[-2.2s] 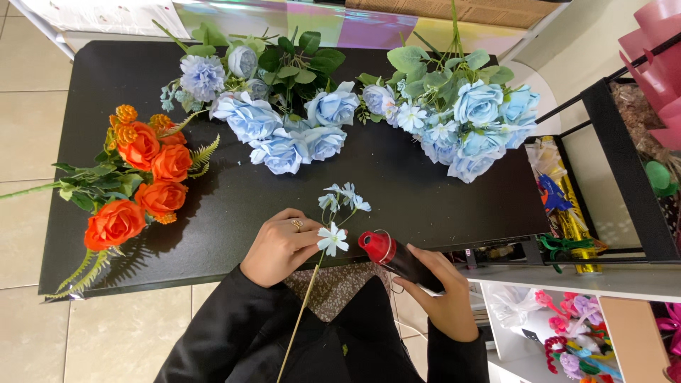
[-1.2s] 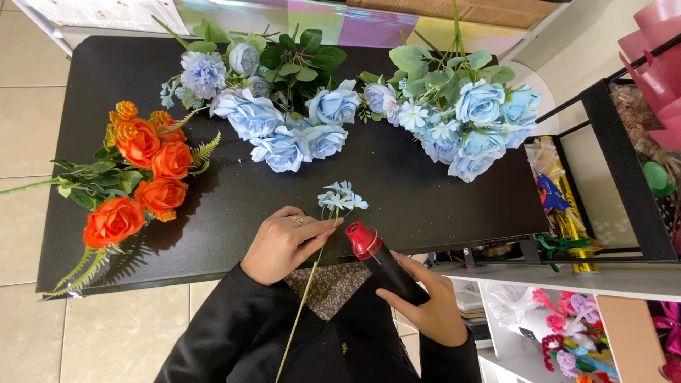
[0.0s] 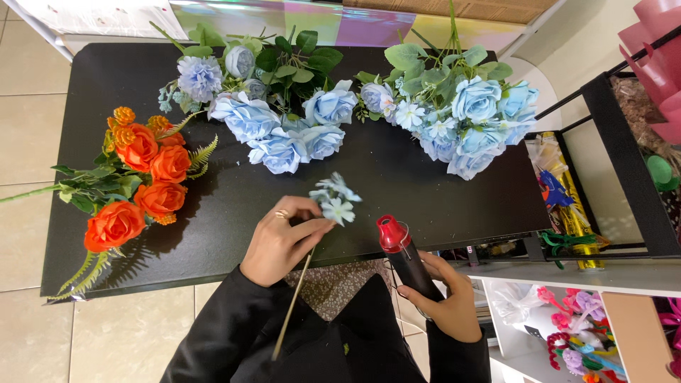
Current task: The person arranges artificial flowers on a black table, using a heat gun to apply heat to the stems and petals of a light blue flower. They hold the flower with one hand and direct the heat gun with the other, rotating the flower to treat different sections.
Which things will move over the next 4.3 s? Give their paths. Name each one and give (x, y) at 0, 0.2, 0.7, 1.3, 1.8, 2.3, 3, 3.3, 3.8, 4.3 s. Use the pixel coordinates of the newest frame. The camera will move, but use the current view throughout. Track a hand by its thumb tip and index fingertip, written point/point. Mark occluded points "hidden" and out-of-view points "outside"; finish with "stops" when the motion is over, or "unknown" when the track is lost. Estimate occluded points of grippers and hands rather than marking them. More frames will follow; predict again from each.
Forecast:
light blue flower sprig on a long stem: (337, 209) (342, 233) (333, 223) (342, 213) (331, 217) (329, 220) (323, 176) (362, 154) (362, 165) (345, 173)
black heat gun with red nozzle: (409, 264) (408, 263) (391, 270) (441, 285) (417, 265) (391, 270) (422, 261) (425, 259) (425, 259) (409, 256)
left hand: (328, 228)/(330, 223) (324, 230)/(333, 225) (321, 230)/(319, 234) (326, 228)/(328, 218) (310, 222)/(316, 229) (313, 223)/(320, 228) (309, 194)/(315, 181) (362, 193)/(355, 163) (351, 194)/(353, 186) (333, 207)/(342, 192)
right hand: (400, 290)/(414, 253) (401, 290)/(415, 253) (385, 295)/(394, 257) (431, 312)/(442, 274) (411, 294)/(424, 256) (389, 298)/(393, 258) (412, 287)/(428, 251) (416, 285)/(432, 251) (415, 285)/(431, 251) (400, 283)/(413, 246)

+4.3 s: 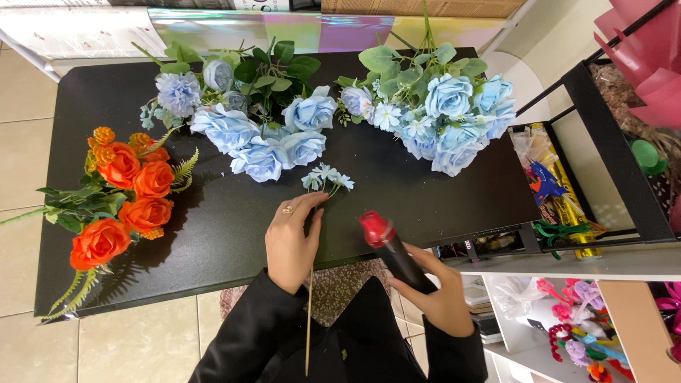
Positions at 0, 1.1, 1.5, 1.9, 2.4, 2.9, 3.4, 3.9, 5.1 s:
black heat gun with red nozzle: (396, 255) (373, 241) (374, 242) (383, 250) (382, 248) (378, 255) (383, 263) (385, 262) (396, 265)
right hand: (389, 283)/(400, 245) (368, 266)/(377, 236) (371, 269)/(379, 237) (378, 275)/(389, 239) (378, 273)/(387, 239) (373, 281)/(379, 249) (379, 282)/(380, 240) (380, 273)/(383, 236) (392, 286)/(395, 242)

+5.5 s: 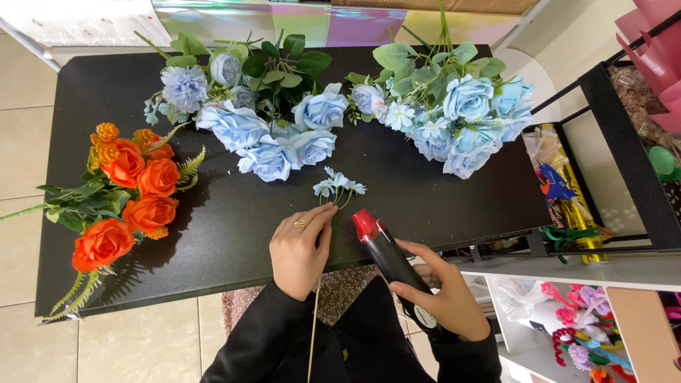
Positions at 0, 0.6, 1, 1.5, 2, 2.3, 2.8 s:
light blue flower sprig on a long stem: (338, 184) (333, 186) (333, 190) (322, 199) (328, 199) stops
black heat gun with red nozzle: (395, 266) (387, 263) (387, 256) (403, 257) (390, 254) (389, 251) (385, 258)
left hand: (327, 218)/(335, 209) (327, 216)/(322, 210) (323, 216)/(321, 211) (319, 219)/(314, 213) (326, 220)/(318, 217) stops
right hand: (392, 287)/(392, 243) (383, 287)/(387, 242) (383, 283)/(389, 236) (394, 284)/(407, 243) (384, 278)/(393, 239) (385, 276)/(394, 237) (381, 283)/(388, 242)

